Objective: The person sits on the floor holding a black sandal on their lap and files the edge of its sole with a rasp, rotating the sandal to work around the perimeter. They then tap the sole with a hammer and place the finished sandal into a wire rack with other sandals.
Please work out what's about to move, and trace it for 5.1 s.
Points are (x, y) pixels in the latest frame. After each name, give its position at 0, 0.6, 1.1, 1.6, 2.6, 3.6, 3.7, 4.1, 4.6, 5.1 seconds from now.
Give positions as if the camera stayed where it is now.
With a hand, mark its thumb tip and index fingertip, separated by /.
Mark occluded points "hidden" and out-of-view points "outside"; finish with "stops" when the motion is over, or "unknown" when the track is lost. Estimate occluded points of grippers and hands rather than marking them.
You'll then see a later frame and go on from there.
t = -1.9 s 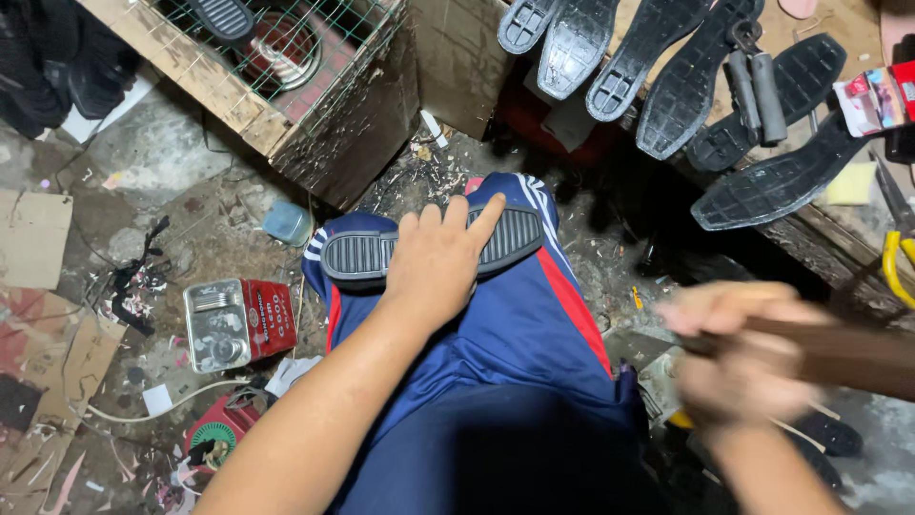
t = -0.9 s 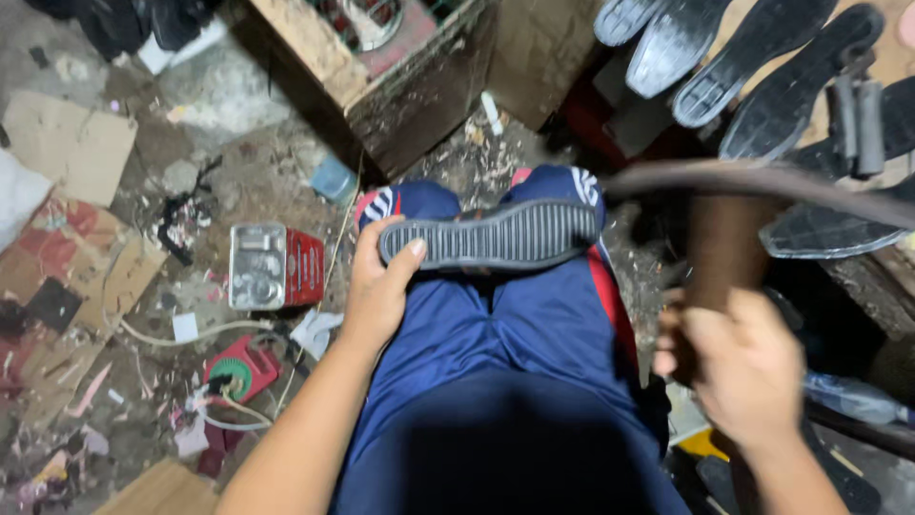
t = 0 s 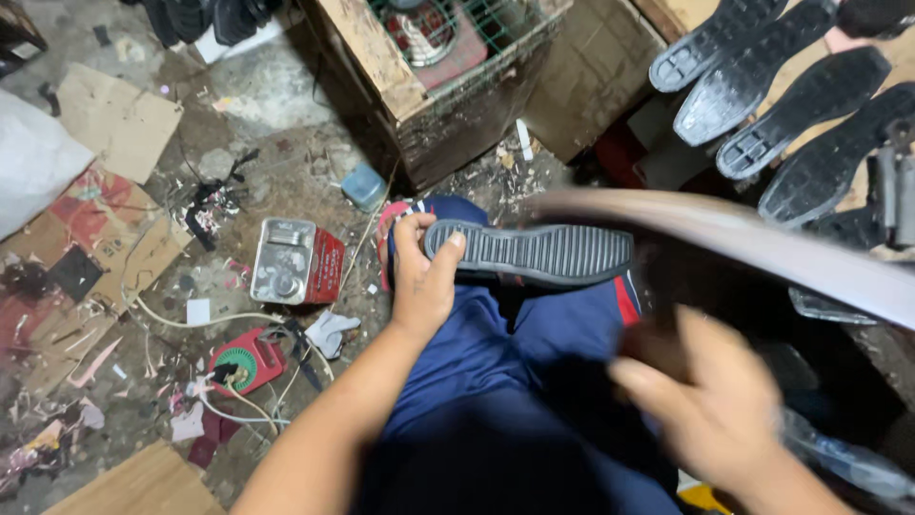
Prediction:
black shoe with brown strap on a wooden last: (526, 255) (533, 249) (511, 285) (461, 290) (460, 314) (446, 305) stops
cobbler's hammer with wooden handle: (693, 279) (712, 375) (638, 368) (635, 389) hidden (599, 360) (612, 367) (587, 318) (579, 287) (553, 234)
left hand: (456, 240)/(433, 219) (484, 268)/(474, 219) (449, 263)/(447, 247) (414, 260)/(405, 205) (497, 231)/(469, 217) (472, 226)/(460, 212) (476, 222)/(456, 209) (477, 220)/(461, 223) (473, 218)/(458, 220) (480, 214)/(461, 219)
right hand: (609, 363)/(625, 346) (661, 388)/(659, 348) (627, 389)/(625, 398) (622, 403)/(622, 415) (520, 303)/(512, 295) (582, 401)/(602, 343) (606, 408)/(629, 363) (564, 354)/(581, 322) (532, 294)/(533, 285) (501, 269)/(522, 280)

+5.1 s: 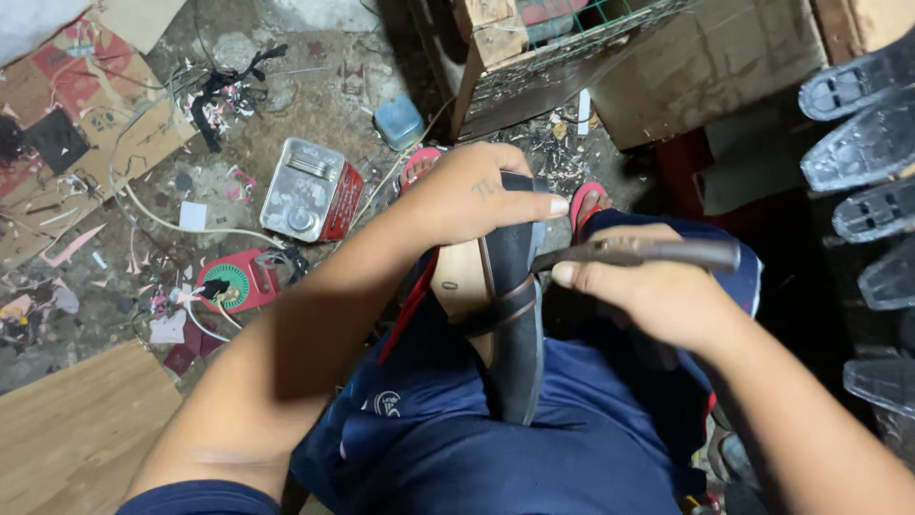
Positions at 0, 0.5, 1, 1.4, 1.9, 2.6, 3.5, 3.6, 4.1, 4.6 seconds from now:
black shoe with brown strap on a wooden last: (496, 298) (534, 276) (560, 321) (593, 364) (604, 368) (579, 356) (577, 455) (580, 475) (575, 471) (559, 444)
cobbler's hammer with wooden handle: (636, 257) (660, 362) (634, 395) (663, 448) outside hidden (706, 433) (772, 502) outside outside
left hand: (557, 211)/(526, 206) (540, 333)/(563, 202) (561, 386)/(592, 280) (618, 433)/(647, 329) (459, 251)/(478, 222) (481, 258)/(452, 214) outside/(645, 479) outside/(644, 503) outside/(641, 504) outside/(626, 499)
right hand: (564, 279)/(581, 294) (642, 363)/(665, 347) (622, 417)/(647, 391) (636, 433)/(650, 320) (702, 481)/(746, 358) (630, 424)/(680, 335) (684, 461)/(704, 420) outside/(750, 468) outside outside

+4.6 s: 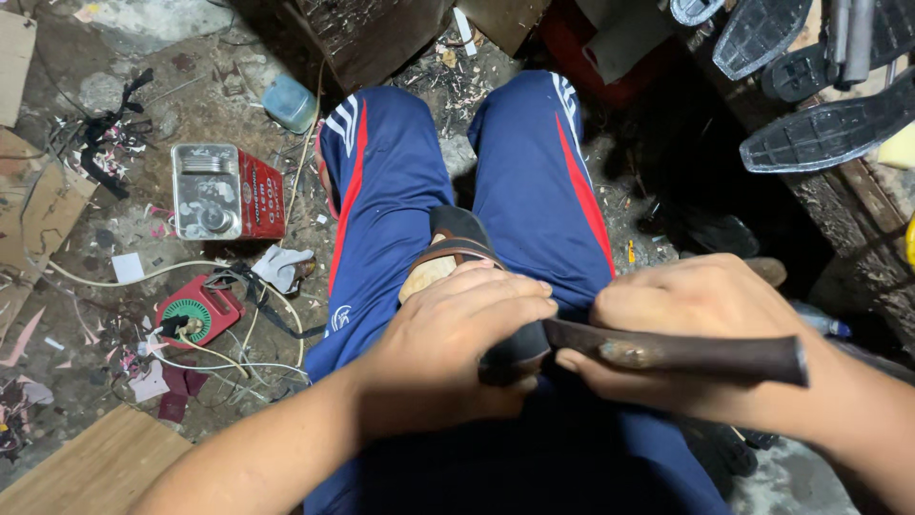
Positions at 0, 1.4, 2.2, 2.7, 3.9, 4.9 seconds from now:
black shoe with brown strap on a wooden last: (479, 293) (378, 203) (470, 185) (484, 198) (447, 185) (487, 122)
cobbler's hammer with wooden handle: (672, 353) (589, 234) (607, 231) (618, 229) stops
left hand: (526, 385)/(546, 311) (381, 173)/(350, 107) (410, 276)/(373, 51) (435, 296)/(407, 162) (367, 198)/(481, 161) (452, 242)/(395, 90)
right hand: (580, 368)/(637, 341) (585, 251)/(593, 216) (584, 258)/(574, 185) (593, 235)/(585, 172) (492, 226)/(493, 92) (511, 294)/(535, 156)

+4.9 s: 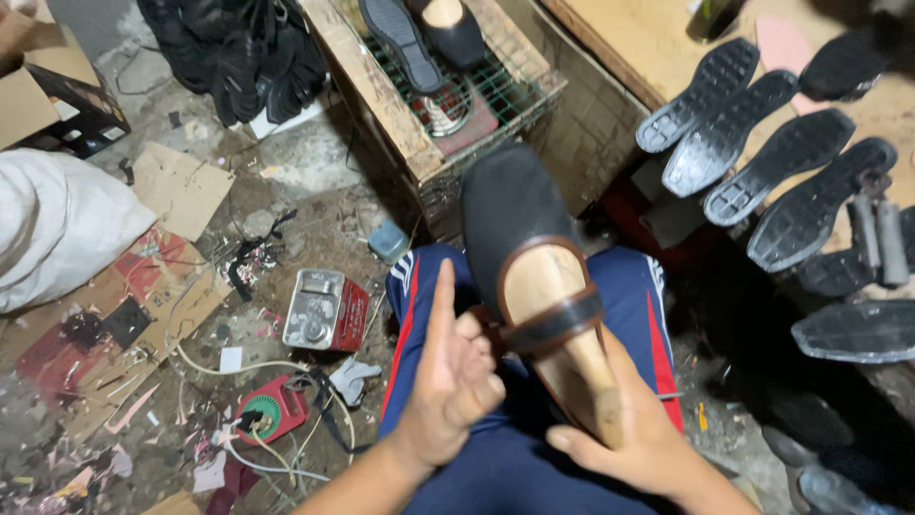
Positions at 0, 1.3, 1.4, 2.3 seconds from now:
black shoe with brown strap on a wooden last: (543, 286) (525, 324) (508, 313) outside
left hand: (500, 390)/(473, 267) (471, 255)/(495, 263) (463, 247)/(479, 247) (495, 279)/(487, 254)
right hand: (554, 441)/(583, 317) (555, 401)/(580, 321) (556, 396)/(552, 325) outside

